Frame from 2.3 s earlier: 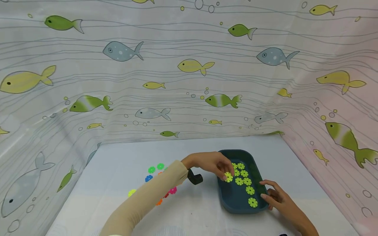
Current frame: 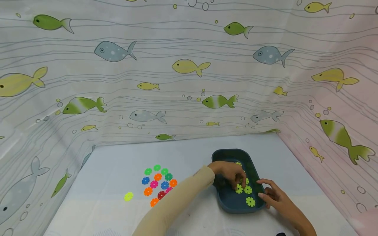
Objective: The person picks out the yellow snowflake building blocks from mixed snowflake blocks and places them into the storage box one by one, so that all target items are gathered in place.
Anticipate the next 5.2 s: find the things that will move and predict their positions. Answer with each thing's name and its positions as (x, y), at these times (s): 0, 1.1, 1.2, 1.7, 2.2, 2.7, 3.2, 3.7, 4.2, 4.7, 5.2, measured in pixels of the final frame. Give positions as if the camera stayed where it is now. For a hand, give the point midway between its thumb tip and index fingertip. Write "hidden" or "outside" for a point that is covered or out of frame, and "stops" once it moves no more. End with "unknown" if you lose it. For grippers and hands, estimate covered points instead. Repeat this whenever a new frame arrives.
left hand: (238, 190) (238, 190) (238, 188) (232, 179) (220, 175) (188, 175) (165, 182) (138, 187) (124, 195) (124, 197) (122, 199)

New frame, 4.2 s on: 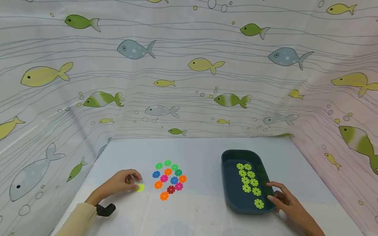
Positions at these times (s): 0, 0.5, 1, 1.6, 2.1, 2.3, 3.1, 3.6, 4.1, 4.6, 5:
yellow snowflake block: (140, 187) (141, 187) (138, 187) (139, 185) (145, 180) (148, 178) (162, 172) (173, 170) (186, 170) (196, 171) (207, 172)
left hand: (135, 185) (136, 187) (134, 188) (135, 185) (142, 180) (145, 178) (158, 172) (170, 171) (182, 171) (194, 172) (204, 173)

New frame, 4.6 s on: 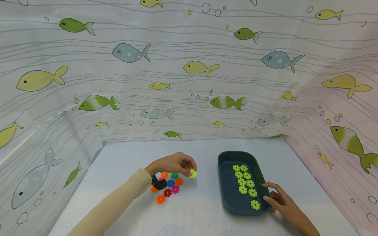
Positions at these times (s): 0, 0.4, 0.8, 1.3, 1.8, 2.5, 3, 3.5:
yellow snowflake block: (193, 173) (204, 174) (215, 175) (229, 178) (241, 185) (247, 192) (246, 197) (246, 200)
left hand: (190, 175) (200, 175) (213, 176) (228, 179) (239, 185) (245, 193) (244, 198) (244, 200)

